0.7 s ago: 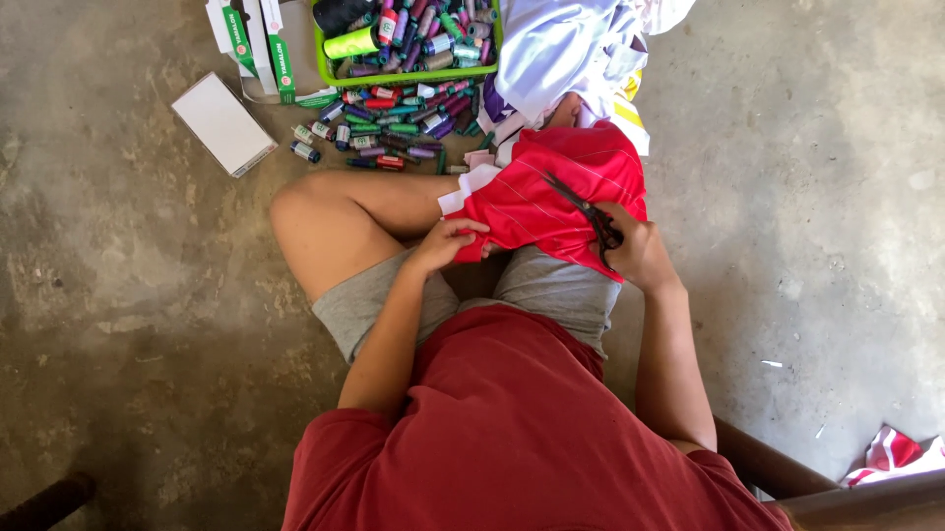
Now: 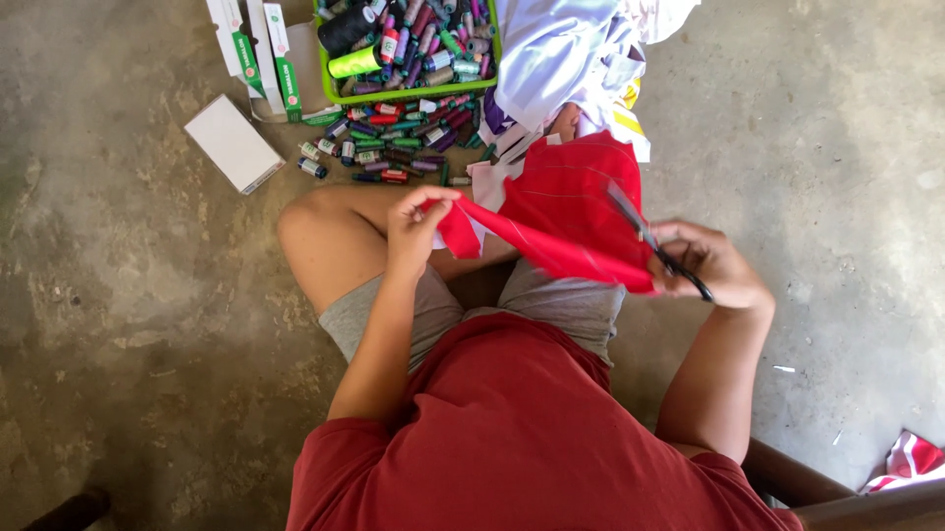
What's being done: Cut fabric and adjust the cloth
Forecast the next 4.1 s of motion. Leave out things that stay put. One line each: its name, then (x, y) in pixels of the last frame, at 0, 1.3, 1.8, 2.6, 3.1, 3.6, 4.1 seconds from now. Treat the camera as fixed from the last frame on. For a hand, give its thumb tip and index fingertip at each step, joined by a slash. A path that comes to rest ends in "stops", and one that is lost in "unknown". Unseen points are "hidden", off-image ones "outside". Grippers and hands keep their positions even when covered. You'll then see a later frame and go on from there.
red striped fabric: (564, 214) (556, 168) (554, 157) (551, 156) stops
black scissors: (656, 248) (602, 197) (528, 239) (524, 241) (520, 239) stops
left hand: (455, 202)/(460, 190) (461, 192)/(466, 177) (477, 171)/(469, 131) (470, 171)/(463, 119) (463, 159)/(442, 105) (457, 163)/(434, 102) (450, 166)/(418, 102)
right hand: (660, 291)/(644, 234) (574, 229)/(605, 189) (544, 285)/(529, 232) (540, 279)/(521, 239) (538, 280)/(523, 233) (531, 280)/(513, 238) (533, 280)/(515, 237)

